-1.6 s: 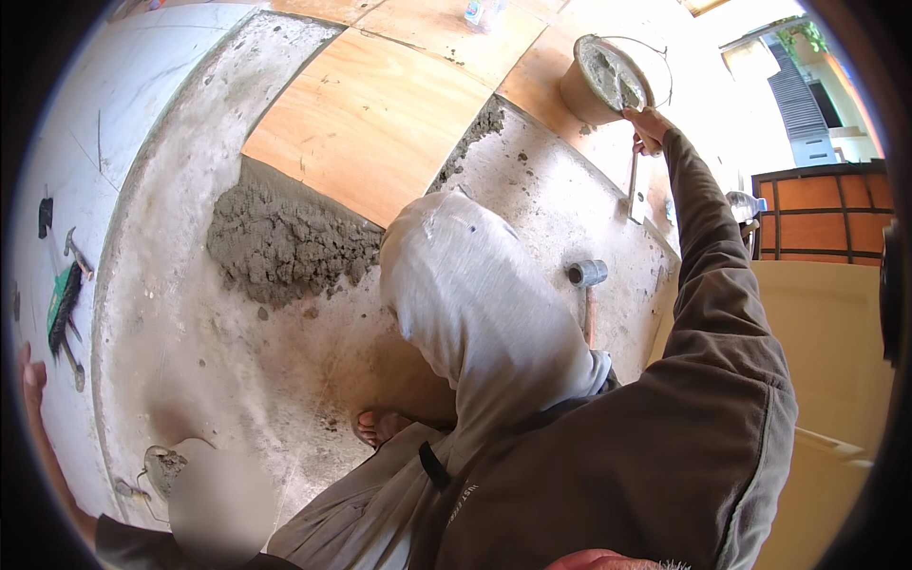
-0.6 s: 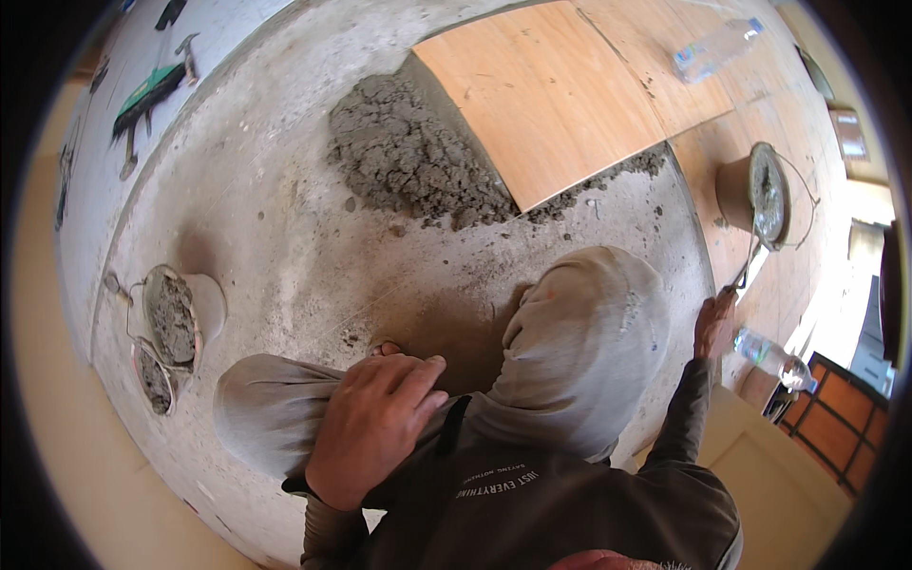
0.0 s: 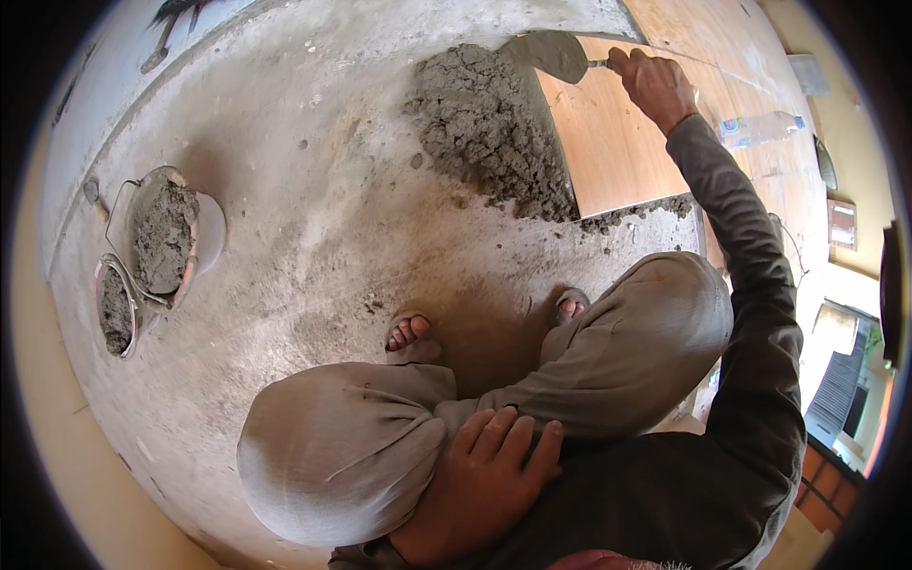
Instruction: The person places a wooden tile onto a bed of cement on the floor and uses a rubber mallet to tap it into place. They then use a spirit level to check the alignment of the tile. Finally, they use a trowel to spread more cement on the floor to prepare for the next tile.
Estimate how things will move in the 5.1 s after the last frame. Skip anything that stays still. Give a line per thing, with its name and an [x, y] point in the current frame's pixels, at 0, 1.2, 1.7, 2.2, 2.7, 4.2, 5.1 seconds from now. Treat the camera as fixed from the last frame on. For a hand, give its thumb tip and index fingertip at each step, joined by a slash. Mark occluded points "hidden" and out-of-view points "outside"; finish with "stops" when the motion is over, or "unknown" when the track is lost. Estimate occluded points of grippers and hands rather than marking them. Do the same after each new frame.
wooden-handled cement trowel: [561, 57] [585, 131] [612, 208] [576, 122] [507, 89] [575, 145] [534, 205]
left hand: [547, 469]/[553, 425] [528, 474]/[537, 435] [527, 467]/[531, 422] [519, 453]/[516, 409] [523, 457]/[516, 412] [506, 461]/[504, 413] [511, 456]/[509, 408]
right hand: [625, 65]/[621, 59] [644, 126]/[633, 116] [673, 218]/[668, 208] [568, 150]/[566, 166] [500, 129]/[503, 139] [568, 188]/[569, 207] [545, 253]/[554, 256]

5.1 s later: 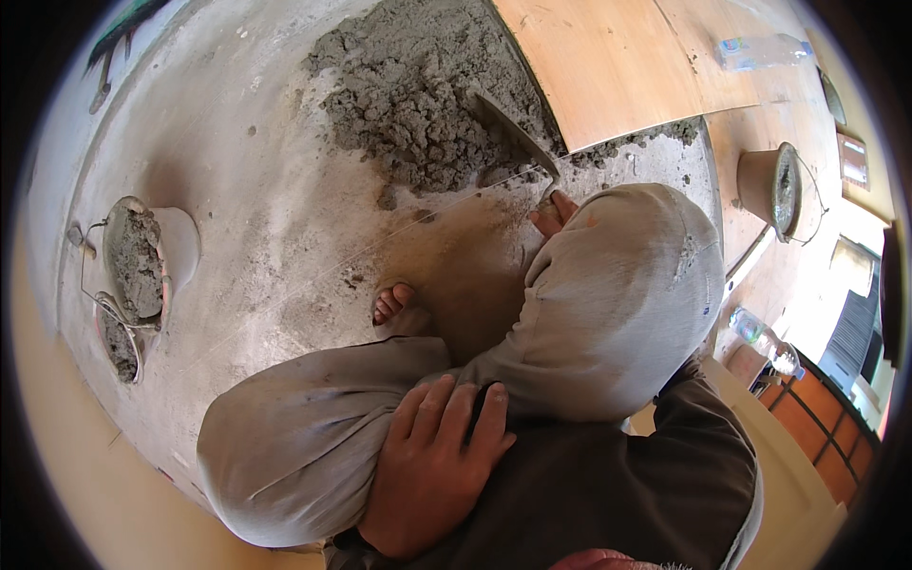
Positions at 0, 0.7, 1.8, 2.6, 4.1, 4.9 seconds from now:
wooden-handled cement trowel: [524, 142] [454, 69] [642, 208] stops
plastic cement bucket with wire handle: [147, 261] [147, 261] [197, 217] [424, 81] [251, 183] outside
left hand: [503, 440]/[495, 390] [35, 295]/[39, 268] [74, 181]/[85, 206] [294, 77]/[292, 122] [222, 253]/[239, 230] [584, 126]/[619, 106]
right hand: [543, 195]/[554, 197] [494, 102]/[505, 84] [533, 138]/[503, 172] [536, 83]/[514, 82] [190, 122]/[206, 118] [689, 20]/[660, 3]

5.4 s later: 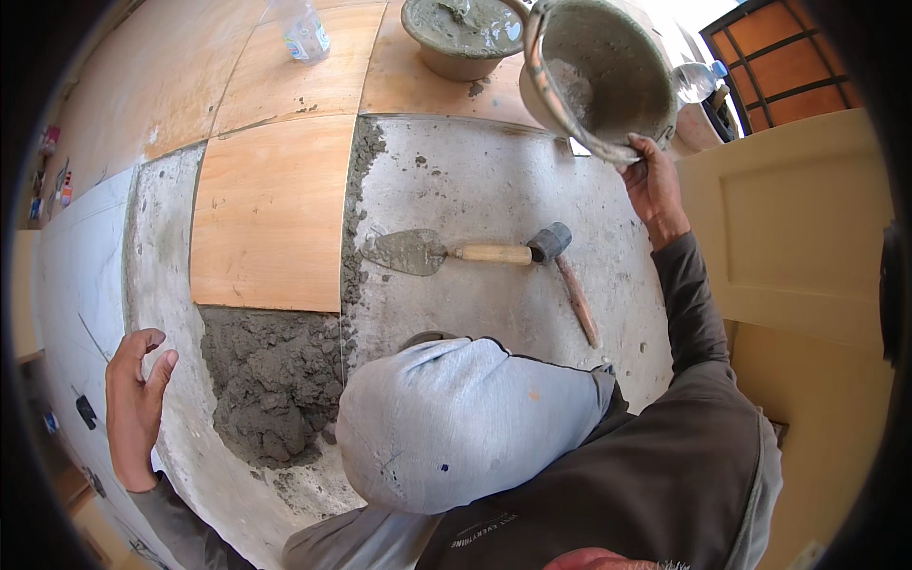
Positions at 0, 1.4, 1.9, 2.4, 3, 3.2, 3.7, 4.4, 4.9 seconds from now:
wooden-handled cement trowel: [432, 252] [404, 238] [223, 419] [258, 395] [309, 390] [285, 357] [234, 366] [280, 441] [230, 381]
plastic cement bucket with wire handle: [596, 77] [564, 100] stops
right hand: [634, 135]/[630, 131] [461, 253]/[459, 234] [222, 405]/[202, 397] [268, 368]/[261, 368] [332, 381]/[330, 361] [309, 357]/[309, 336] [251, 358]/[242, 335] [284, 433]/[273, 413] [234, 380]/[233, 356]

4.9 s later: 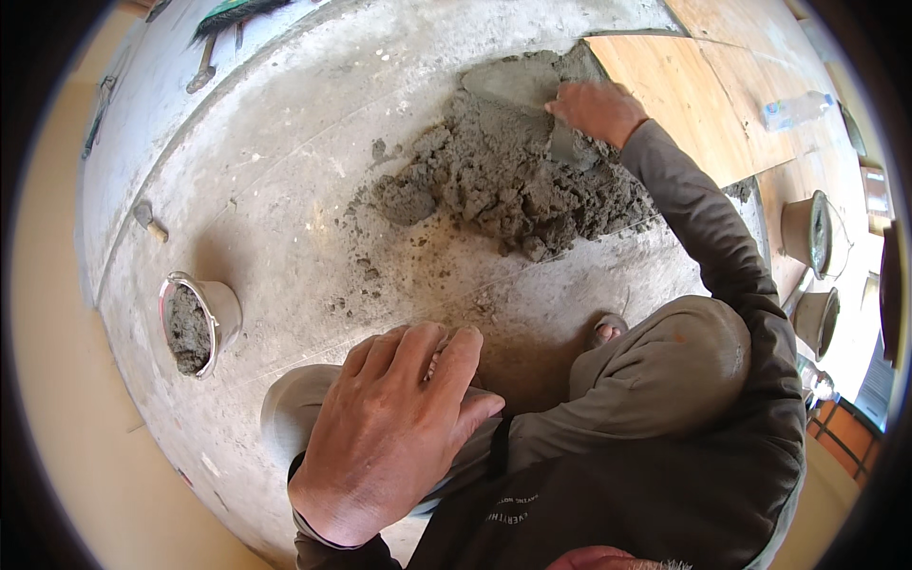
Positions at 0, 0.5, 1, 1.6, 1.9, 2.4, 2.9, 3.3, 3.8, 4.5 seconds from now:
wooden-handled cement trowel: [519, 90] [528, 119] [579, 63] [608, 159] [662, 167] [679, 212] [557, 239] [522, 243] [461, 235] [556, 177]
left hand: [482, 417]/[466, 343] [507, 407]/[492, 335] [542, 366]/[523, 298] [521, 381]/[510, 309] [485, 388]/[473, 318] [451, 397]/[436, 332] [511, 442]/[509, 365] [527, 407]/[506, 346] [473, 388]/[453, 331] [498, 436]/[499, 382]
right hand: [548, 99]/[568, 95] [567, 162]/[587, 153] [593, 89]/[613, 90] [650, 183]/[655, 179] [672, 222]/[684, 225] [693, 234]/[680, 255] [581, 251]/[579, 284] [559, 258]/[561, 279] [498, 248]/[505, 266] [553, 216]/[560, 226]

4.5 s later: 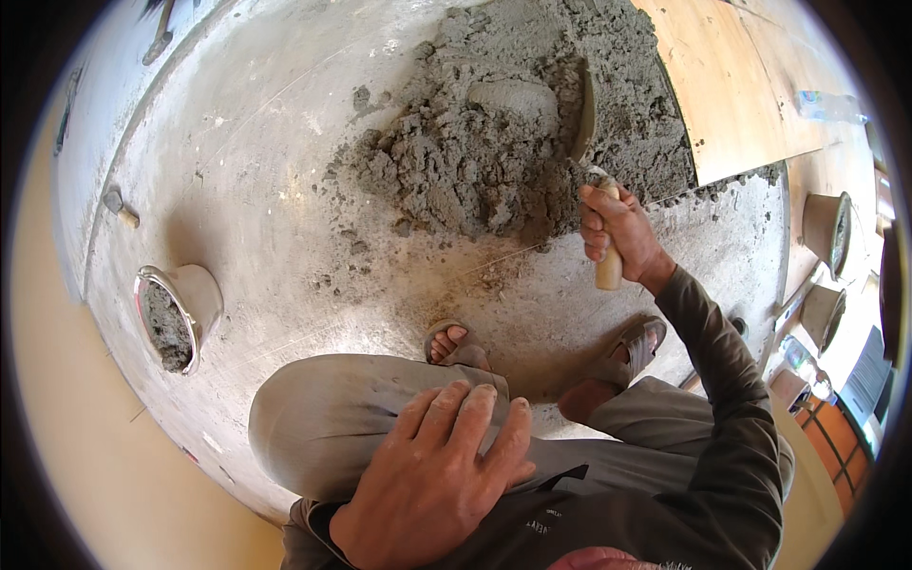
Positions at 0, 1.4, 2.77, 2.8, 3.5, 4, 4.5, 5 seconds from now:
wooden-handled cement trowel: [587, 140] [483, 90] outside outside [588, 10] [609, 50] [661, 45] [513, 62]
left hand: [518, 468]/[522, 414] [597, 475]/[605, 445] [587, 477]/[611, 440] [588, 477]/[611, 439] [601, 469]/[619, 436] [592, 476]/[613, 434] [579, 483]/[599, 454] [574, 481]/[593, 445]
right hand: [580, 186]/[588, 198] [491, 126]/[490, 143] [643, 14]/[641, 24] [643, 5]/[643, 18] [598, 17]/[585, 17] [655, 92]/[653, 83] [664, 43]/[658, 51] [527, 75]/[529, 94]

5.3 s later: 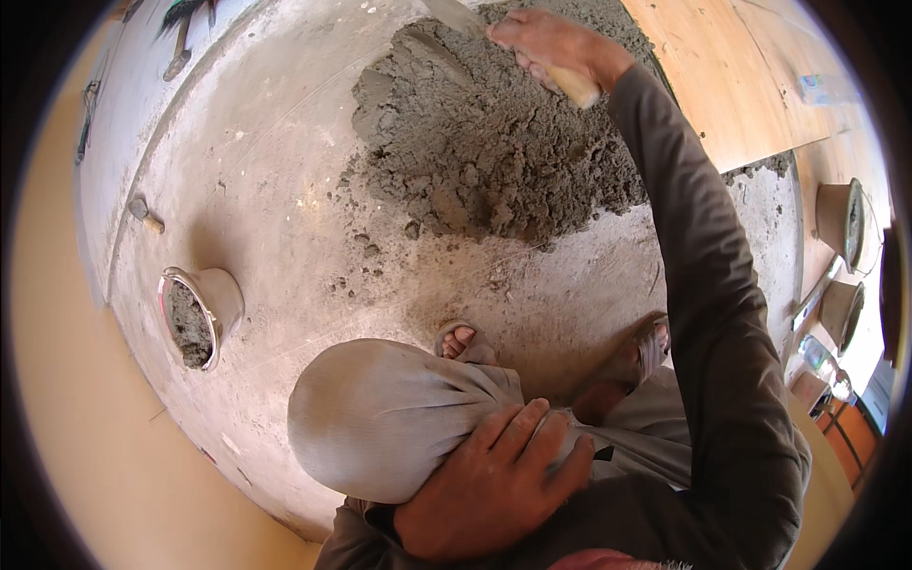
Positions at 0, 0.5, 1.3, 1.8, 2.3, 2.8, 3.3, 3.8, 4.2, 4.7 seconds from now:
wooden-handled cement trowel: [469, 23] [427, 137] [403, 114] [585, 19] outside [393, 102] [433, 94] [446, 68] [491, 223] [533, 185]
left hand: [560, 479]/[579, 440] [550, 479]/[569, 439] [558, 485]/[571, 445] [561, 489]/[568, 449] [545, 495]/[568, 457] [550, 492]/[568, 459] [551, 496]/[563, 465] [535, 511]/[545, 482] [548, 485]/[557, 457] [562, 534]/[593, 505]
right hand: [481, 51]/[493, 61] [483, 152]/[485, 138] [430, 131]/[436, 114] [582, 26]/[583, 38] [535, 19]/[544, 19] [396, 128]/[409, 138] [476, 122]/[476, 92] [467, 74]/[497, 93] [525, 247]/[552, 253] [567, 195]/[584, 206]

